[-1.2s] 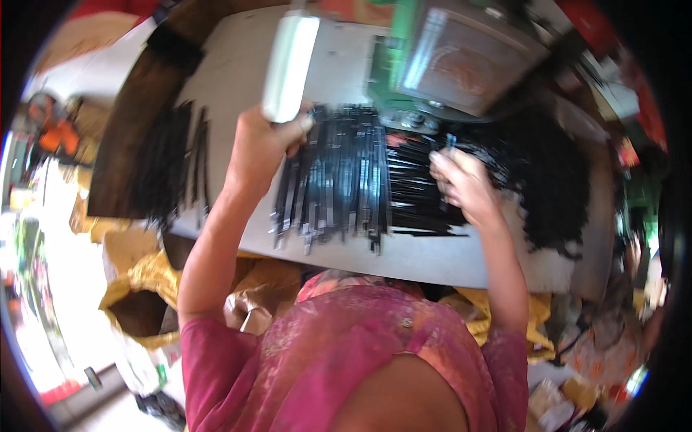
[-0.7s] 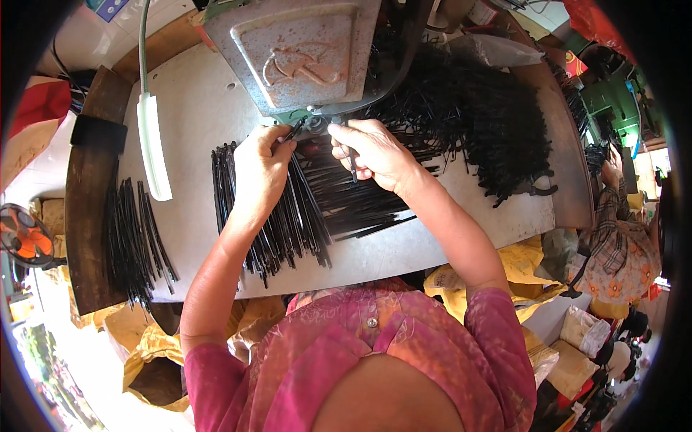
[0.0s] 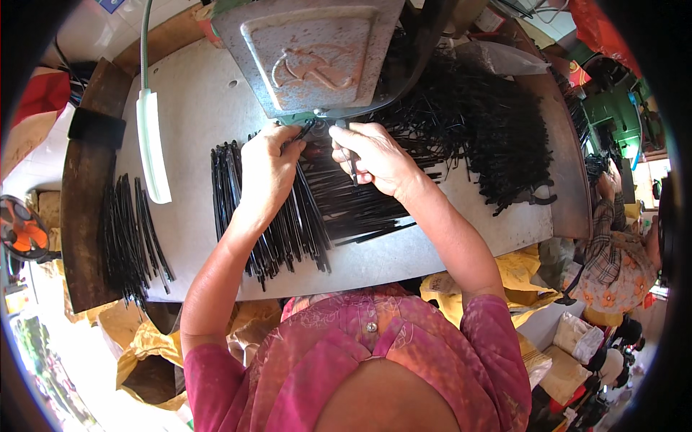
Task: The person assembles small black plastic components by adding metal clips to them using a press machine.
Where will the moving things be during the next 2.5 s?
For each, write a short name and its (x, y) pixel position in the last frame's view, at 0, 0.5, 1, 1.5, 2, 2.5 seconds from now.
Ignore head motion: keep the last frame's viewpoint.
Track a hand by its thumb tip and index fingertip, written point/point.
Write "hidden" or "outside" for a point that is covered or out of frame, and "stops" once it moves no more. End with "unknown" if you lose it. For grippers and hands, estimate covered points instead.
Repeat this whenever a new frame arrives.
long thin black rod: (353, 167) (353, 167) (342, 169) (372, 217) (345, 180) (354, 174)
left hand: (300, 141)/(297, 128) (300, 142)/(299, 129) (297, 163)/(301, 141) (127, 326)/(123, 324) (109, 288)/(121, 280) (164, 256)/(125, 263)
right hand: (334, 128)/(339, 148) (334, 129)/(339, 147) (324, 132)/(329, 150) (359, 140)/(358, 155) (386, 128)/(376, 137) (397, 128)/(387, 138)

